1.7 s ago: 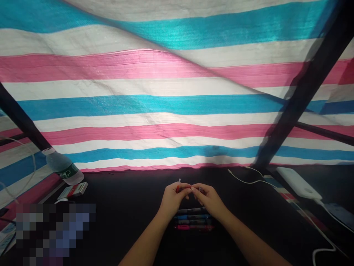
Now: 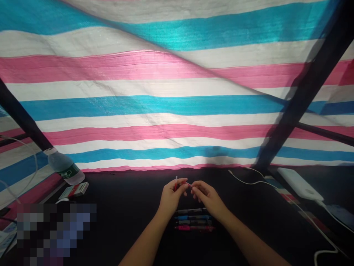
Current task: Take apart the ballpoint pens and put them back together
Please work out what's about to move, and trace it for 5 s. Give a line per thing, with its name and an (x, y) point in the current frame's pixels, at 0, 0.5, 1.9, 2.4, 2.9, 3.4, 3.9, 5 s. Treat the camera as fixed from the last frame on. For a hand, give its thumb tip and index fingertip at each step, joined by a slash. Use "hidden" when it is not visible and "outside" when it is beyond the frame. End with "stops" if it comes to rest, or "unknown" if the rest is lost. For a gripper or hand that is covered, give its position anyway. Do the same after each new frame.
left hand: (188, 184)/(188, 180) (193, 191)/(197, 189) (188, 191)/(189, 189) (193, 192)/(192, 191) (185, 184)/(185, 181) (174, 176)/(173, 176) (186, 184)/(185, 178) (176, 175)/(175, 175)
right hand: (193, 188)/(191, 189) (190, 194)/(186, 191) (192, 193)/(186, 193) (189, 197)/(189, 202) (191, 195)/(189, 199) (192, 193)/(190, 196) (192, 193)/(189, 196) (192, 190)/(189, 189)

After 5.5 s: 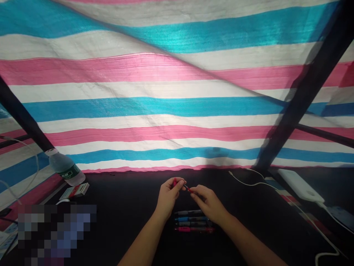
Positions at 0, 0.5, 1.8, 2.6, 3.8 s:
left hand: (184, 180)/(184, 180) (187, 185)/(188, 185) (183, 187)/(188, 186) (193, 196)/(196, 198) (185, 185)/(187, 188)
right hand: (191, 194)/(188, 194) (192, 194)/(188, 193) (195, 191)/(189, 189) (192, 198)/(192, 195) (194, 189)/(193, 186)

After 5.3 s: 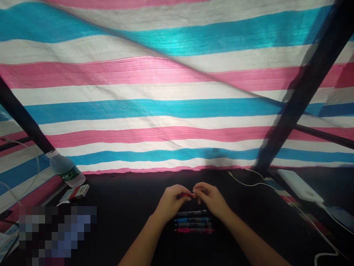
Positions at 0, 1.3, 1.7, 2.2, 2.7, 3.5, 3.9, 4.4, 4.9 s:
pink ballpoint pen: (191, 195) (189, 192) (190, 193) (189, 192) (190, 190) (194, 187) (214, 184) stops
left hand: (191, 198)/(194, 196) (189, 195)/(190, 190) (189, 196)/(190, 190) (189, 194)/(189, 189) (188, 193)/(190, 190) (190, 195)/(191, 187) (185, 192)/(188, 193) stops
right hand: (192, 191)/(193, 192) (194, 190)/(192, 192) (195, 190)/(195, 201) (193, 192)/(193, 196) (193, 191)/(192, 192) (206, 178)/(201, 180) (228, 170)/(228, 179) (229, 172)/(231, 180) (229, 173)/(232, 182)

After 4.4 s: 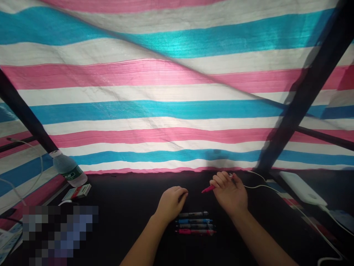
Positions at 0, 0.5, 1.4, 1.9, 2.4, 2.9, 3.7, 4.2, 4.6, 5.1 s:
pink ballpoint pen: (217, 185) (216, 185) (208, 190) (189, 191) (190, 204) (190, 205) (191, 206) (188, 184) (188, 179) (187, 177)
black ballpoint pen: (192, 214) (192, 214) (192, 214) (192, 214) (192, 214) (192, 212) (193, 210) (189, 187) (188, 181) (187, 179)
blue ballpoint pen: (194, 221) (194, 221) (194, 221) (194, 221) (194, 221) (193, 218) (193, 213) (189, 189) (188, 183) (187, 182)
dark grey ballpoint pen: (195, 226) (195, 226) (195, 226) (195, 226) (195, 226) (194, 222) (193, 217) (188, 192) (187, 185) (187, 184)
pink ballpoint pen: (195, 232) (195, 232) (195, 232) (195, 232) (195, 232) (189, 231) (193, 220) (188, 194) (187, 188) (187, 186)
left hand: (186, 193)/(189, 195) (188, 194)/(191, 195) (198, 200)/(197, 195) (180, 188)/(182, 186) (178, 202)/(182, 204) (192, 244)/(193, 204) (188, 220)/(192, 202) (187, 195)/(187, 183) (186, 189)/(186, 177) (185, 187)/(186, 176)
right hand: (230, 173)/(233, 182) (230, 174)/(233, 184) (223, 175)/(221, 187) (194, 193)/(194, 196) (198, 210)/(195, 208) (192, 228)/(190, 209) (197, 222)/(191, 203) (191, 196)/(188, 183) (191, 190)/(188, 177) (190, 188)/(188, 177)

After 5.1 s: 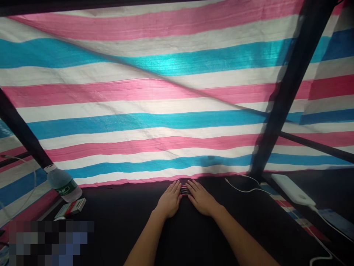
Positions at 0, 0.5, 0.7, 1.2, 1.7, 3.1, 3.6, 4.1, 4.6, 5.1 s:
pink ballpoint pen: (184, 194) (186, 195) (185, 196) (185, 198) (186, 198) (186, 203) (186, 204) (186, 204) (185, 206) (185, 207)
left hand: (183, 195)/(183, 184) (181, 196)/(181, 181) (178, 194)/(180, 188) (180, 200)/(181, 199) (181, 199)/(183, 198) (181, 207)/(181, 197) (182, 208)/(184, 204) (180, 206)/(183, 208) (181, 209)/(181, 209) (183, 209)/(184, 210)
right hand: (188, 196)/(185, 185) (192, 198)/(188, 189) (192, 199)/(191, 195) (192, 197)/(191, 199) (188, 199)/(192, 206) (191, 199)/(193, 207) (189, 201)/(188, 206) (188, 202)/(186, 206) (189, 205)/(186, 206) (188, 205)/(185, 208)

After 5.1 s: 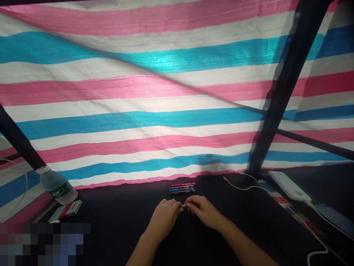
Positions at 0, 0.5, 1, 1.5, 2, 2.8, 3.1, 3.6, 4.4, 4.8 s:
pink ballpoint pen: (184, 206) (183, 199) (184, 198) (186, 201) (187, 201) (185, 202) (184, 201) (190, 194) (185, 198) (184, 200)
left hand: (181, 208)/(183, 209) (176, 202)/(178, 204) (179, 194)/(177, 204) (185, 201)/(186, 202) (184, 202)/(185, 203) (184, 198)/(185, 202) (184, 200)/(184, 201) (178, 195)/(179, 193) (182, 197)/(182, 198) (184, 198)/(183, 202)
right hand: (186, 204)/(184, 207) (189, 196)/(188, 201) (187, 196)/(186, 200) (187, 200)/(188, 200) (190, 199)/(188, 200) (189, 198)/(188, 200) (185, 199)/(186, 204) (192, 192)/(191, 194) (189, 193)/(189, 197) (187, 197)/(187, 201)

